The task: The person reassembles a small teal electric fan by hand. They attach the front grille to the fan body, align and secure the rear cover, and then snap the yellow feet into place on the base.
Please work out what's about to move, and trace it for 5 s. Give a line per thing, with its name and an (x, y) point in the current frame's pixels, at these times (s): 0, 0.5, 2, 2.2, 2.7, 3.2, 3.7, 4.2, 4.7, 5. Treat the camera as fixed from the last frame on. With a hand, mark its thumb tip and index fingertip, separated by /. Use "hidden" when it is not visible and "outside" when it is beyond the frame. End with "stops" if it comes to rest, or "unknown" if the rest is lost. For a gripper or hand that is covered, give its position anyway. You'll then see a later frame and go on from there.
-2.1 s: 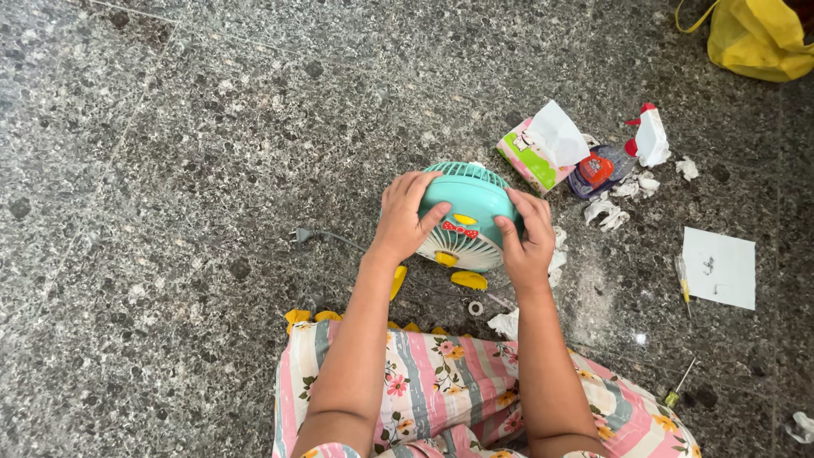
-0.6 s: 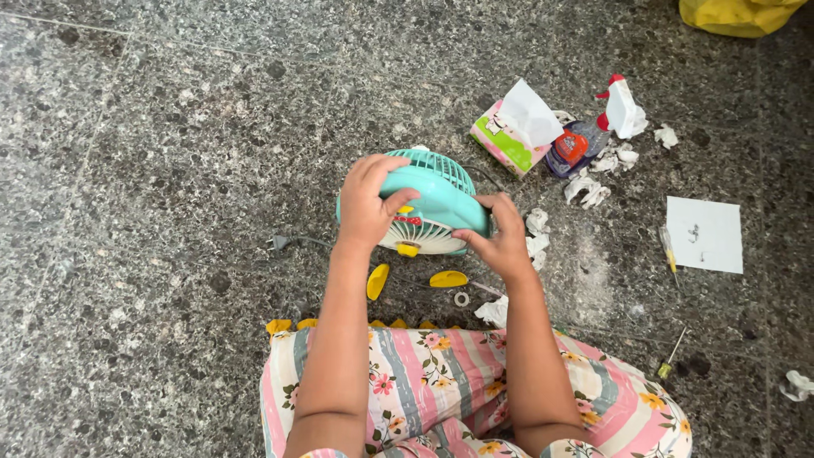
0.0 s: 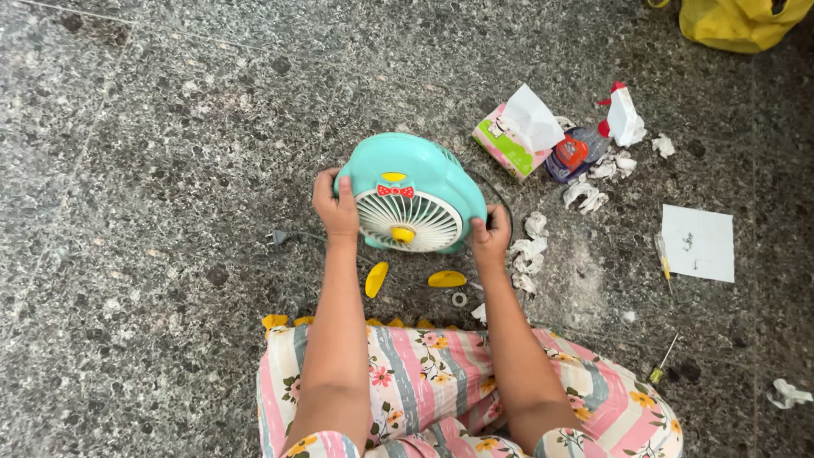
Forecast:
teal electric fan: (408, 197) (422, 211) (406, 188) (407, 192) (408, 190) (412, 191) (400, 194) stops
yellow plastic fan foot: (446, 279) (446, 279) (446, 279) (446, 279) (506, 236) (503, 238) (509, 216) (469, 229) (471, 229) (467, 234)
left hand: (345, 174)/(342, 173) (353, 179)/(352, 177) (396, 238)/(404, 253) (395, 238)/(400, 253) (400, 237)/(401, 250) (402, 237)/(401, 249) (402, 241)/(351, 231) (466, 246)/(460, 235) (435, 235)/(446, 241) (457, 246)/(460, 247)
right hand: (476, 221)/(480, 215) (500, 192)/(492, 207) (493, 221)/(475, 227) (449, 263)/(457, 262) (503, 256)/(507, 233) (497, 238)/(496, 227) (528, 219)/(521, 203) (475, 235)/(469, 215) (477, 239)/(476, 216) (477, 245)/(470, 223)

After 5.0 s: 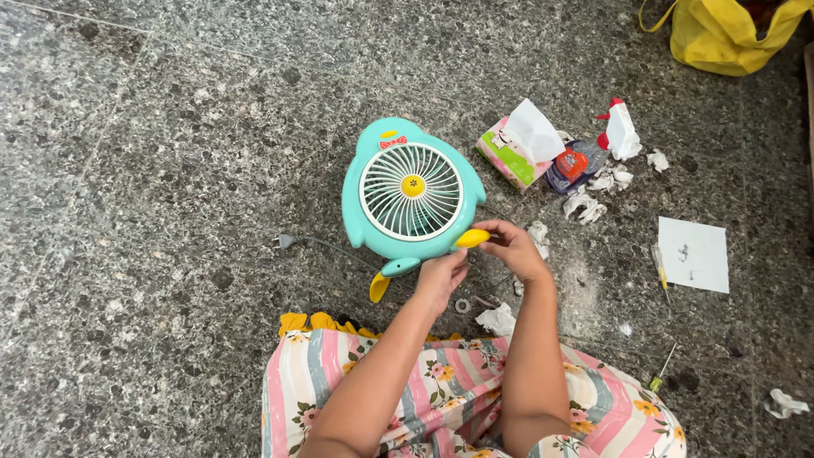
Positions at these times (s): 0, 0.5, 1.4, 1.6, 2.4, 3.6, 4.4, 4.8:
left hand: (461, 249)/(464, 251) (455, 244)/(460, 244) (453, 239)/(459, 240) (462, 244)/(464, 241) (479, 253)/(476, 255) (455, 233)/(461, 235) (447, 235)/(455, 237) (369, 267)/(354, 263)
right hand: (482, 248)/(476, 226) (480, 249)/(471, 232) (488, 248)/(484, 232) (493, 247)/(489, 236) (501, 250)/(495, 237) (483, 233)/(481, 227) (478, 224)/(474, 221) (497, 228)/(485, 226)

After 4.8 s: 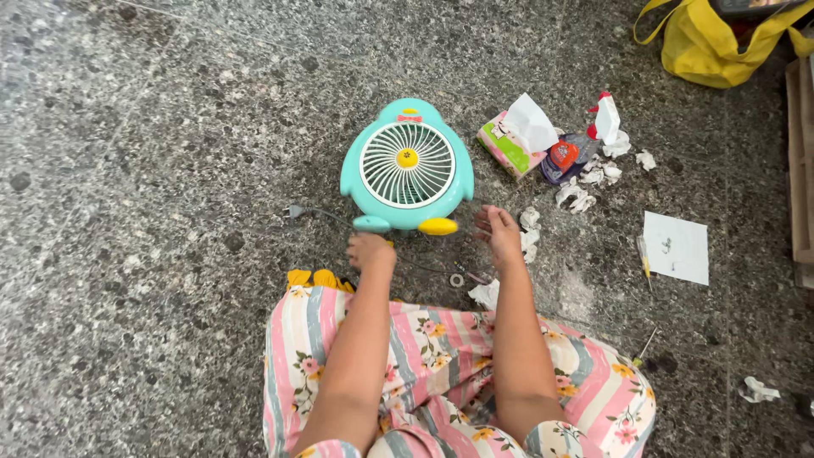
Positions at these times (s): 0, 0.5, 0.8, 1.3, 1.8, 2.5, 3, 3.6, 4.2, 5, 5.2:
yellow plastic fan foot: (384, 248) (386, 243) (394, 247) (417, 213) (430, 207) (453, 224) (452, 221) (443, 234) stops
left hand: (372, 240)/(358, 236) (372, 238)/(368, 236) (378, 248)/(379, 244) (358, 201)/(343, 197) (412, 223)/(405, 222) (442, 220)/(447, 228) (446, 214)/(451, 226) (441, 221)/(443, 227) (440, 223)/(443, 236) (441, 224)/(446, 234) (444, 221)/(442, 243)
right hand: (492, 206)/(482, 205) (481, 219)/(474, 220) (451, 228)/(449, 215) (423, 224)/(415, 221) (439, 212)/(437, 209) (455, 229)/(458, 219) (453, 228)/(456, 219) (452, 223)/(455, 220) (452, 223)/(446, 227) (451, 216)/(444, 228) (451, 215)/(443, 227)

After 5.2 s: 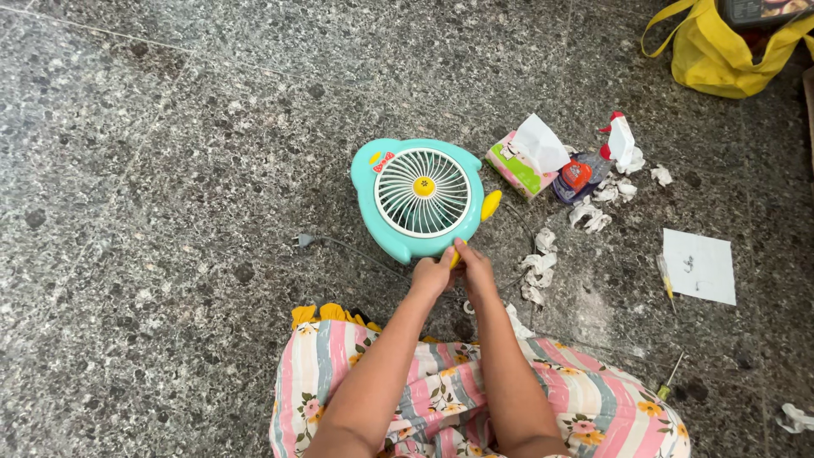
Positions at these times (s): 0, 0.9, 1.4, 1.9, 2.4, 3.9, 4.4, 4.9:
teal electric fan: (420, 197) (423, 199) (425, 195) (400, 204) (382, 236) (443, 233) stops
yellow plastic fan foot: (454, 258) (451, 260) (455, 257) (476, 271) (441, 323) hidden hidden hidden
left hand: (452, 247)/(451, 269) (381, 188)/(364, 192) (369, 185)/(371, 182) (306, 171)/(342, 149) (316, 192)/(332, 165) (389, 180)/(388, 191) (383, 198)/(387, 207) (380, 200)/(387, 202)
right hand: (459, 241)/(452, 252) (457, 241)/(448, 246) (453, 244)/(451, 242) (457, 255)/(459, 234) (449, 253)/(468, 221) (518, 228)/(525, 220) (516, 226)/(514, 221) (519, 228)/(513, 223)

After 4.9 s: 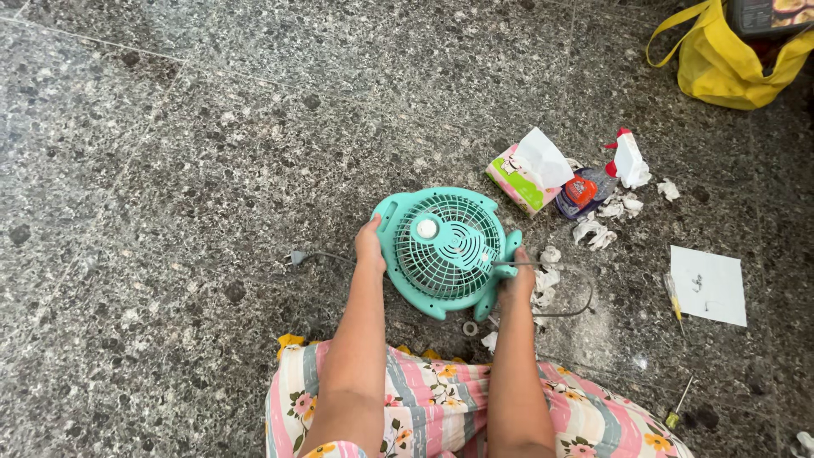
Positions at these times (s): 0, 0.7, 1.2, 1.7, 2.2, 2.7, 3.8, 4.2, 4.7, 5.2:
teal electric fan: (446, 251) (440, 237) (438, 229) (419, 237) (421, 235) (427, 233) (505, 247) stops
white sheet of paper: (707, 285) (707, 285) (707, 285) (704, 271) (648, 288) (629, 299) (614, 299) stops
left hand: (377, 214)/(385, 215) (382, 215)/(377, 212) (383, 221)/(374, 213) (364, 229)/(362, 223) (365, 224)/(365, 218) (372, 216)/(371, 205) (445, 240)/(436, 230) stops
right hand: (523, 243)/(516, 237) (551, 271)/(543, 272) (670, 319)/(679, 319) (658, 283)/(668, 288) (618, 324)/(625, 319) (602, 342)/(609, 331) (622, 331)/(624, 325) (621, 310)/(624, 303) (610, 308)/(614, 305) (619, 302)/(623, 302)

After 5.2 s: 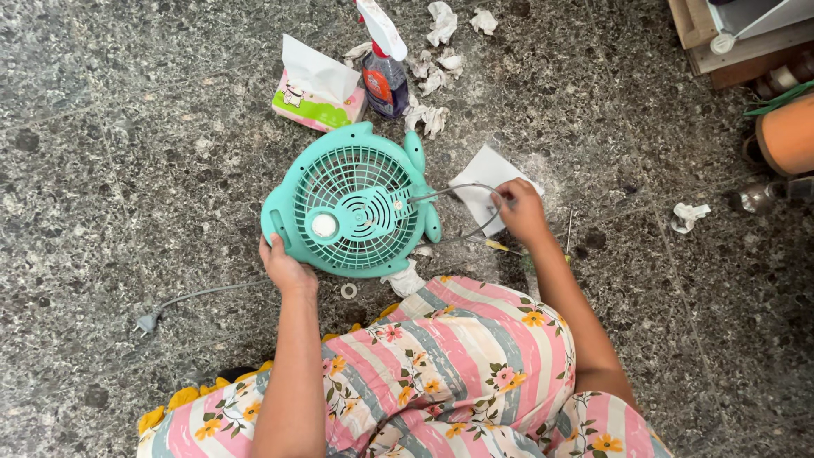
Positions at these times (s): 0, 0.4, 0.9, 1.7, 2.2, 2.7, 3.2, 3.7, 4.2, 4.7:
small metal screw: hidden hidden (495, 199) (537, 183) (516, 196) (410, 236) (314, 271) (290, 255) hidden hidden
left hand: (270, 236)/(266, 227) (270, 235)/(267, 225) (270, 234)/(266, 224) (270, 231)/(263, 223) (284, 231)/(277, 224) (304, 245)/(295, 239) (303, 249)/(296, 243) (296, 250)/(298, 242) stops
right hand: (493, 197)/(498, 194) (487, 214)/(492, 208) (494, 206)/(494, 205) (548, 182)/(540, 181) (536, 198)/(522, 199) (358, 239)/(344, 238) (317, 275)/(313, 269) (300, 258)/(292, 258) (304, 250)/(298, 249) (300, 256)/(293, 257)

